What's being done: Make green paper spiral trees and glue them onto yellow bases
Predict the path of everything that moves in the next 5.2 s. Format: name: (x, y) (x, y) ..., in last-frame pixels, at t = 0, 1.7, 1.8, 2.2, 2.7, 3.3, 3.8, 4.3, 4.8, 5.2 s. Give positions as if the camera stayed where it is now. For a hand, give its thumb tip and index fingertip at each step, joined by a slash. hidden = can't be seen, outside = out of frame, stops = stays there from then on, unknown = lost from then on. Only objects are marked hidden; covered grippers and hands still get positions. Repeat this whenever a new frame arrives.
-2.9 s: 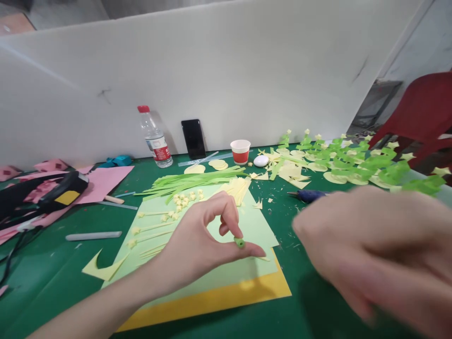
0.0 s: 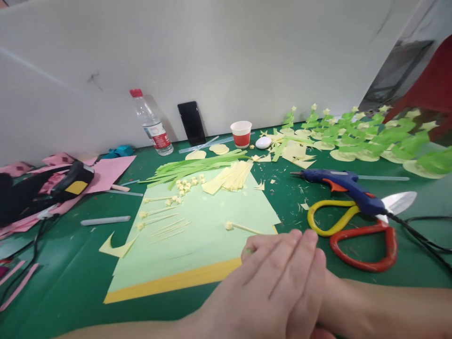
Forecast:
curled green paper strip: hidden hidden hidden (249, 266) (249, 239) (250, 198) (258, 203) (252, 214) (238, 217) (246, 219)
left hand: (339, 330)/(319, 252) (325, 282)/(324, 251) (330, 282)/(327, 245) unknown
right hand: (244, 258)/(239, 274) (237, 276)/(235, 262) unknown

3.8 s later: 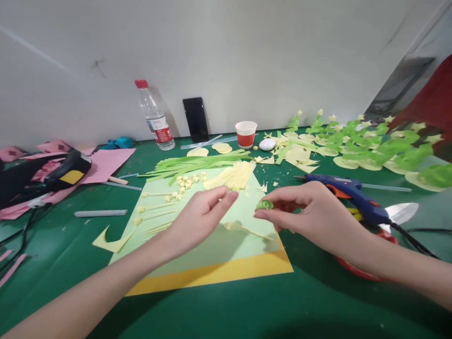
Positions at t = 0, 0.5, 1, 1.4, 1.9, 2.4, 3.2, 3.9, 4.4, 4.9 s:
curled green paper strip: (266, 204) (258, 216) (240, 218) (247, 220) (253, 200) (254, 204) (262, 214) (267, 214) (265, 219) (270, 215)
left hand: (237, 193)/(218, 216) (243, 196)/(244, 182) (233, 190)/(235, 189) (232, 198)/(239, 202) (254, 208)/(256, 204) (249, 202)/(253, 203) (251, 212)/(245, 214) (251, 216)/(249, 215) (243, 201)/(259, 205) (249, 206)/(248, 209)
right hand: (250, 215)/(271, 230) (252, 200)/(260, 189) (255, 212)/(241, 208) (251, 218)/(238, 222) (250, 201)/(249, 199) (256, 203)/(251, 205) (258, 209)/(250, 216) (258, 209)/(259, 222) (268, 214)/(259, 225) (282, 207)/(270, 218)

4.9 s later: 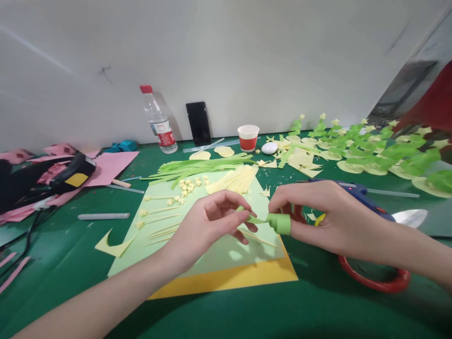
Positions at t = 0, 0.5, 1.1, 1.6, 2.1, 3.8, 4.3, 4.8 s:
curled green paper strip: (274, 222) (270, 227) (285, 209) (267, 226) (273, 206) (266, 234) (264, 206) (252, 188)
left hand: (253, 212)/(252, 215) (241, 238)/(253, 236) (247, 212)/(259, 223) (250, 207)/(256, 216) (223, 179)/(227, 196) (249, 228)/(243, 248) (227, 204)/(215, 217) (202, 173)/(187, 194)
right hand: (287, 214)/(275, 225) (282, 212)/(271, 225) (310, 192)/(295, 208) (290, 213)/(280, 228) (318, 191)/(304, 208) (270, 244)/(293, 254) (293, 221)/(326, 223) (298, 224)/(333, 229)

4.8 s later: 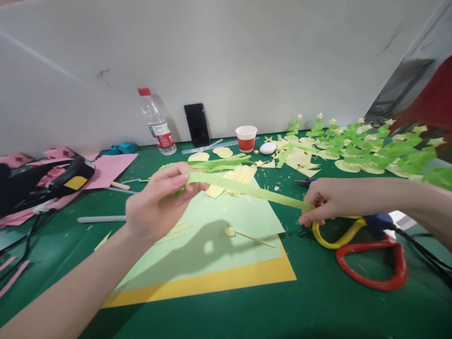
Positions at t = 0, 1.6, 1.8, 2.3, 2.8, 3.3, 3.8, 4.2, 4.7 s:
curled green paper strip: (249, 189) (202, 183) (245, 209) (275, 216) (286, 192) (270, 220) (247, 218) (246, 219) (252, 237)
left hand: (198, 175)/(183, 196) (197, 163)/(193, 179) (233, 196)/(231, 216) (241, 205)/(243, 217) (225, 184)/(227, 187) (250, 223)/(249, 231) (239, 217)/(238, 229) (239, 220)/(241, 229) (244, 233)/(243, 245)
right hand: (296, 224)/(330, 229) (302, 163)/(309, 173) (277, 182)/(272, 180) (267, 205)/(268, 205) (284, 176)/(278, 177) (269, 213)/(265, 208) (268, 198)/(264, 192) (267, 214)/(260, 211) (258, 228)/(250, 225)

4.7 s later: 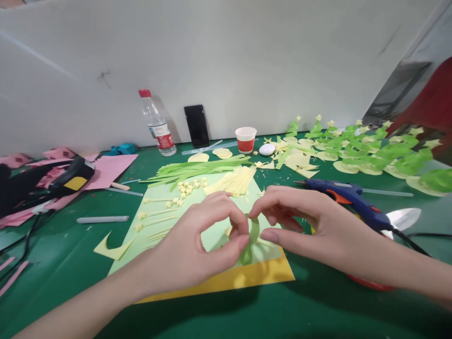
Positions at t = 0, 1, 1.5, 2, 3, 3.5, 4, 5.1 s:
curled green paper strip: (251, 237) (249, 226) (237, 234) (243, 241) (276, 228) (275, 231) (271, 225) outside
left hand: (243, 233)/(241, 245) (253, 212)/(253, 201) (257, 223)/(257, 233) (260, 233)/(264, 243) (241, 201)/(256, 199) (265, 257)/(270, 248) (240, 217)/(248, 224) (265, 258)/(270, 316)
right hand: (257, 228)/(249, 225) (254, 223)/(259, 226) unknown

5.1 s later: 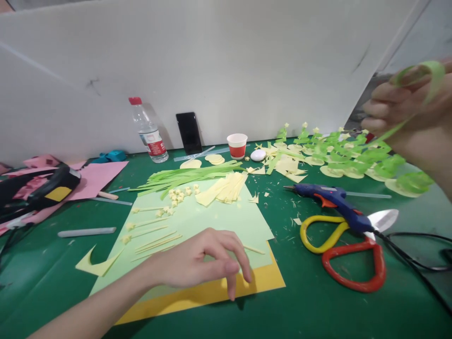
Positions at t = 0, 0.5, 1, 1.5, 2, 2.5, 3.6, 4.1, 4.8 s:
curled green paper strip: (427, 85) (304, 184) (259, 254) (248, 240) (243, 240) (234, 229) (272, 295) (261, 262) (264, 266)
yellow paper stick with star tip: (249, 249) (249, 249) (249, 249) (249, 249) (249, 249) (249, 249) (238, 245) (257, 224) (256, 231)
left hand: (250, 268)/(257, 328) (247, 244)/(240, 291) (253, 254)/(257, 219) (245, 234)/(257, 233) (235, 228)/(241, 237) (242, 233)/(236, 253) (285, 325)/(297, 329) (265, 273)/(276, 278) (264, 270)/(278, 277)
right hand: (412, 82)/(415, 103) (308, 153)/(312, 166) (253, 222)/(267, 239) (244, 233)/(249, 239) (244, 225)/(254, 231) (250, 209)/(260, 220) (246, 251)/(245, 254) (245, 238)/(260, 237) (245, 255)/(259, 255)

